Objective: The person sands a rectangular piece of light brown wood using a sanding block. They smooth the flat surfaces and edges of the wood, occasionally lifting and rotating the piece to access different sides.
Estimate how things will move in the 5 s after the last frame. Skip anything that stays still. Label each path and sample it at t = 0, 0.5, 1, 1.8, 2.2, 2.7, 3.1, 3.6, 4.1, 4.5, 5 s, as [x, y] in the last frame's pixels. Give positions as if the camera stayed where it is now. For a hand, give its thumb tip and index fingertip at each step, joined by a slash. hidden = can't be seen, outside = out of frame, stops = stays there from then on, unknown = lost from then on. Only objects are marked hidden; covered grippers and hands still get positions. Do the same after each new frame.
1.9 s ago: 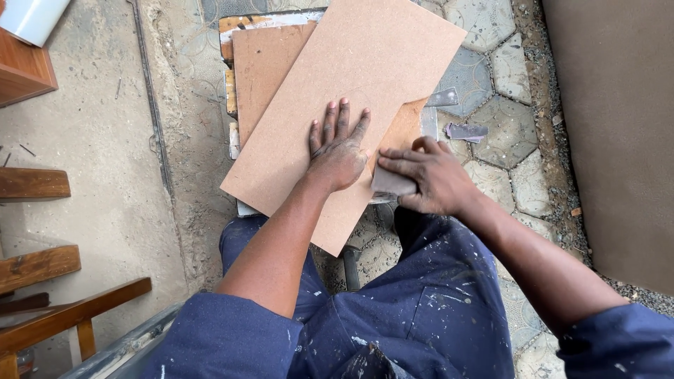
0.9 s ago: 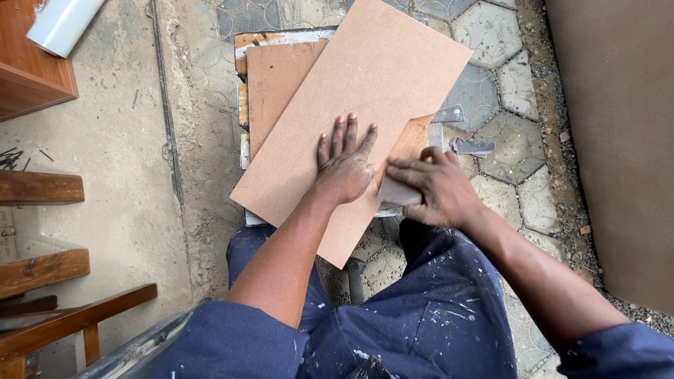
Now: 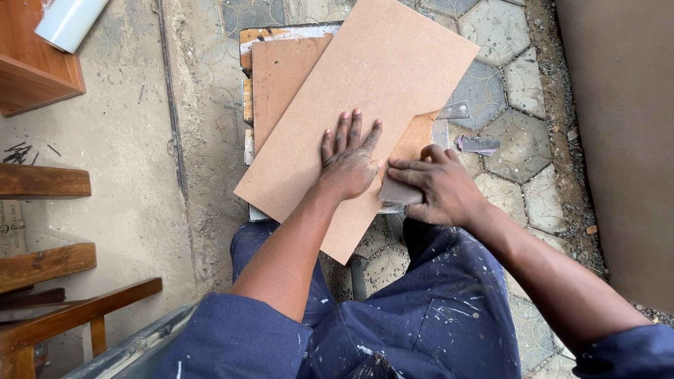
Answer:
light brown wooden board with edge recess: [357, 118] [357, 119] [358, 118] [357, 119] [358, 118] [359, 116] [358, 121] [355, 124] [351, 141] stops
folded dark grey sandpaper: [401, 191] [421, 149] [409, 195] [404, 194] [402, 192] [418, 173] [404, 198] [420, 189] [412, 195] [403, 198] [417, 189]
left hand: [379, 164]/[378, 123] [379, 165]/[378, 123] [381, 163]/[379, 122] [381, 164]/[380, 122] [382, 161]/[380, 120] [382, 160]/[380, 120] [382, 161]/[381, 120] [380, 179]/[381, 129] [389, 157]/[370, 134] [390, 153]/[378, 126] [390, 152]/[378, 125]
right hand: [410, 204]/[388, 174] [423, 166]/[414, 134] [420, 183]/[414, 187] [385, 168]/[419, 157] [387, 165]/[415, 159] [404, 148]/[433, 139] [386, 173]/[414, 164] [407, 161]/[443, 156] [402, 164]/[430, 166] [398, 168]/[423, 173] [403, 162]/[434, 162]

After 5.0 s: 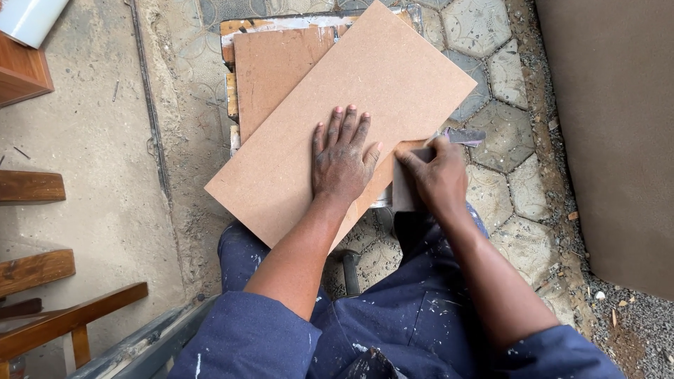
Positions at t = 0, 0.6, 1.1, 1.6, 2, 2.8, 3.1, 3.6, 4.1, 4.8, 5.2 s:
folded dark grey sandpaper: [408, 182] [401, 191] [395, 199] [401, 182] [412, 177] [411, 181] [405, 186] [419, 175] [388, 212] [400, 184] [390, 204]
left hand: [380, 145]/[367, 118] [386, 147]/[368, 116] [388, 152]/[369, 115] [386, 154]/[368, 114] [379, 154]/[367, 114] [388, 165]/[368, 115] [383, 153]/[368, 114] stops
right hand: [393, 155]/[424, 154] [389, 165]/[415, 163] [383, 169]/[412, 173] [396, 150]/[422, 161] [406, 144]/[433, 152] [411, 147]/[435, 159] [399, 155]/[422, 161] [411, 146]/[442, 150] [373, 184]/[403, 190] [396, 151]/[417, 163] [379, 170]/[406, 181]

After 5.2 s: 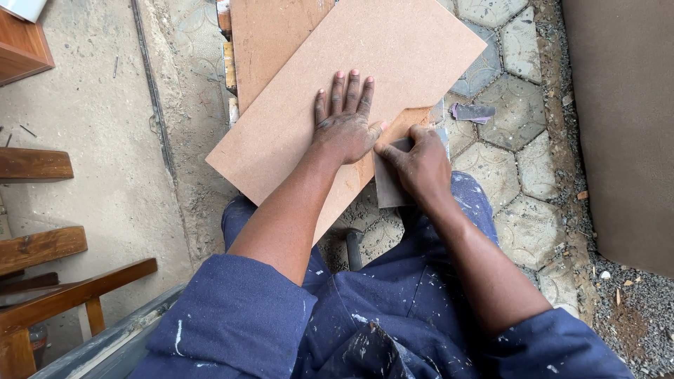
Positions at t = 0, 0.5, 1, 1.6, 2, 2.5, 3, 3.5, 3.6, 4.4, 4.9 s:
folded dark grey sandpaper: [392, 177] [382, 190] [386, 181] [408, 158] [388, 181] [377, 192] [399, 166] [389, 181] [400, 171] [409, 148] [406, 149]
right hand: [381, 141]/[409, 153] [363, 164]/[392, 162] [371, 152]/[398, 152] [395, 127]/[425, 132] [373, 152]/[400, 153] [361, 166]/[389, 163] [387, 138]/[417, 136] [378, 153]/[410, 148] [385, 146]/[418, 139] [411, 111]/[438, 118] [401, 112]/[430, 120]

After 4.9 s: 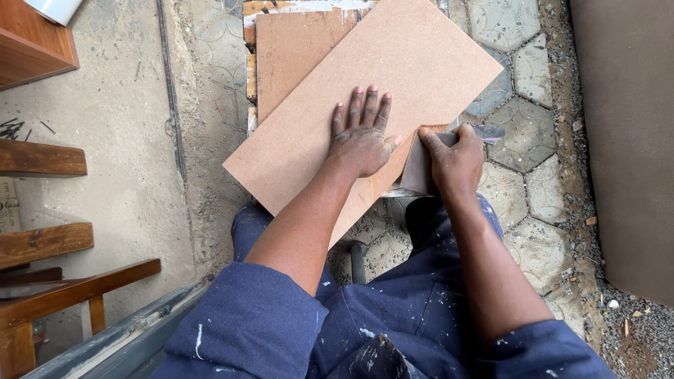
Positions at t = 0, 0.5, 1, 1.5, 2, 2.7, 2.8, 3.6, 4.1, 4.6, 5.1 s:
folded dark grey sandpaper: [420, 166] [433, 162] [428, 166] [392, 210] [417, 204] [425, 199] [424, 196] [420, 195] [416, 195] [394, 209] [360, 196]
left hand: [399, 139]/[387, 97] [400, 137]/[387, 97] [399, 138]/[386, 97] [401, 137]/[386, 97] [374, 190]/[360, 150] [400, 224]/[375, 195] [394, 225]/[375, 190] [406, 217]/[377, 197] [391, 192]/[384, 186] [387, 184]/[384, 180] [356, 165]/[323, 128]
right hand: [417, 130]/[445, 139] [430, 127]/[460, 133] [437, 129]/[461, 142] [385, 185]/[407, 177] [418, 186]/[423, 172] [438, 181]/[437, 175] [441, 180]/[440, 175] [435, 181]/[435, 175] [431, 178]/[429, 171] [373, 206]/[371, 187] [348, 213]/[363, 176]

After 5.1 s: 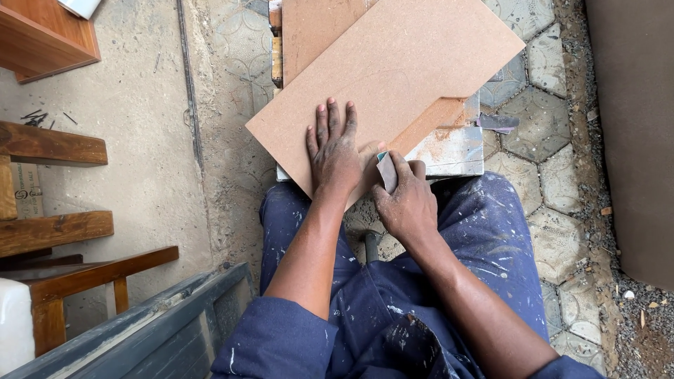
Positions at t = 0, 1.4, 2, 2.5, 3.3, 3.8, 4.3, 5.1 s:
folded dark grey sandpaper: [388, 173] [406, 171] [407, 168] [404, 180] [409, 174] [401, 180] [399, 184] [404, 195]
right hand: [377, 188]/[390, 153] [403, 170]/[406, 172] [402, 166]/[403, 169] [406, 176]/[409, 178] [403, 174]/[404, 177] [397, 179]/[402, 180] [392, 187]/[400, 185] [401, 192]/[406, 195]

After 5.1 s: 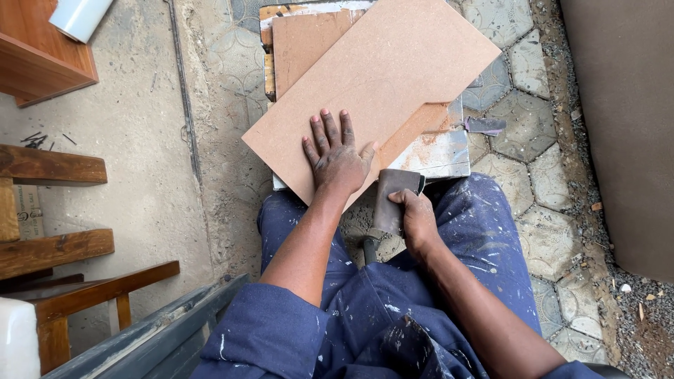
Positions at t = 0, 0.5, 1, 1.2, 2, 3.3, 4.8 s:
light brown wooden board with edge recess: [371, 95] [378, 96] [403, 64] [406, 55] [407, 86] [415, 91] [417, 92]
folded dark grey sandpaper: [395, 199] [429, 178] [463, 167] [464, 163] [454, 129] [468, 136] [496, 164]
left hand: [375, 145]/[344, 115] [362, 194]/[369, 145] [404, 171]/[415, 106] [416, 170]/[427, 107] [427, 185]/[425, 158] [412, 204]/[402, 133] [419, 201]/[432, 157]
right hand: [392, 196]/[397, 199] [429, 182]/[431, 180] [441, 179]/[449, 169] [447, 177]/[459, 140] [465, 157]/[428, 106] [476, 133]/[469, 121] [456, 186]/[462, 201]

